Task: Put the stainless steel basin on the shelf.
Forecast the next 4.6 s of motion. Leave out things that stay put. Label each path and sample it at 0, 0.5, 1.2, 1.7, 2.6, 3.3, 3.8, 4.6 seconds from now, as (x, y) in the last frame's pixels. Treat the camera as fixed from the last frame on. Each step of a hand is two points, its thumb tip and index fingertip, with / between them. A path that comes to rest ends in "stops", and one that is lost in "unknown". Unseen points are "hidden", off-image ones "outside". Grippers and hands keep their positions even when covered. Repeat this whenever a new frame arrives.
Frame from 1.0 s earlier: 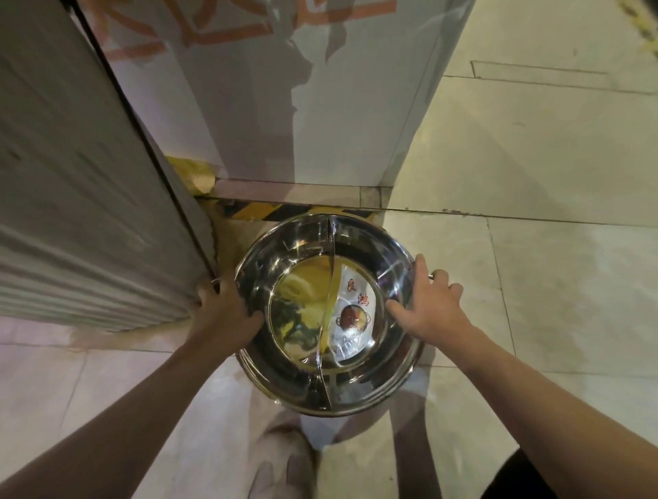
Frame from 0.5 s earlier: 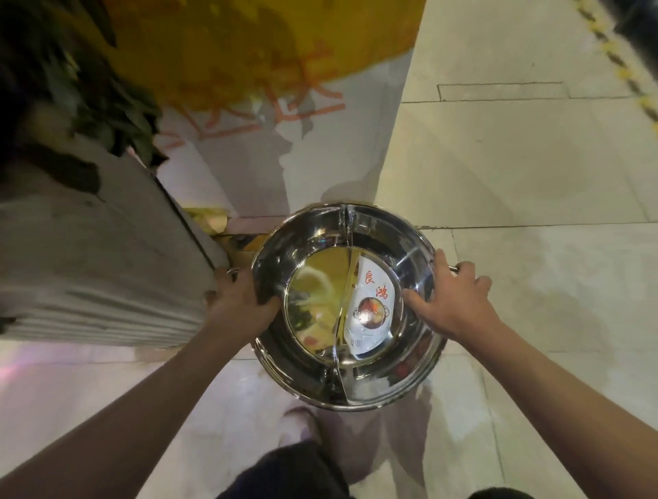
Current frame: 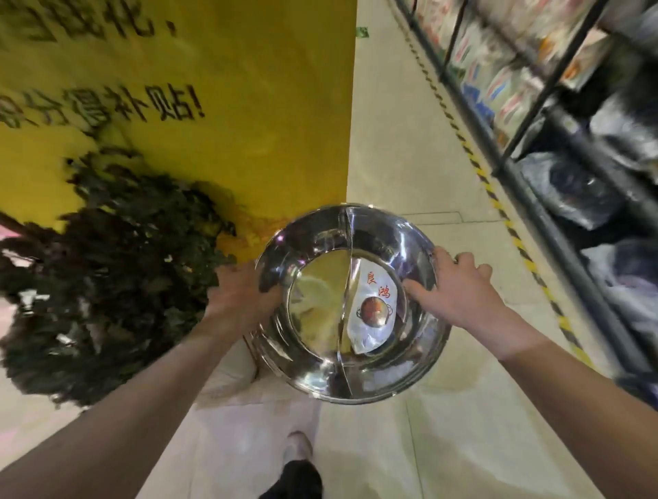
divided stainless steel basin with sticker: (347, 302) (357, 143) (630, 192) outside outside outside outside outside
left hand: (286, 279)/(264, 271) outside outside outside outside outside outside outside
right hand: (402, 278)/(434, 254) outside outside unknown

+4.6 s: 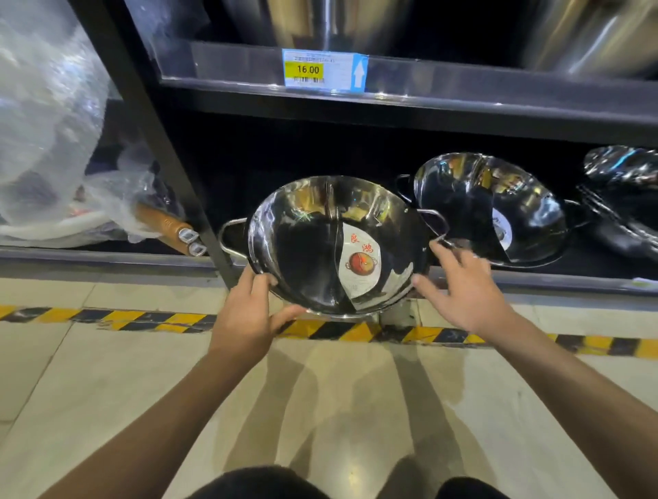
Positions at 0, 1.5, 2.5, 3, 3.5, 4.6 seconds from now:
divided stainless steel basin with sticker: (337, 247) (314, 202) (307, 203) (307, 203) (307, 203) hidden
left hand: (304, 307)/(278, 291) (332, 287)/(330, 246) (326, 289)/(333, 247) (448, 301)/(449, 254) (540, 308)/(543, 261) outside
right hand: (415, 274)/(433, 242) (464, 283)/(485, 247) (479, 300)/(490, 252) (607, 303)/(592, 261) outside outside

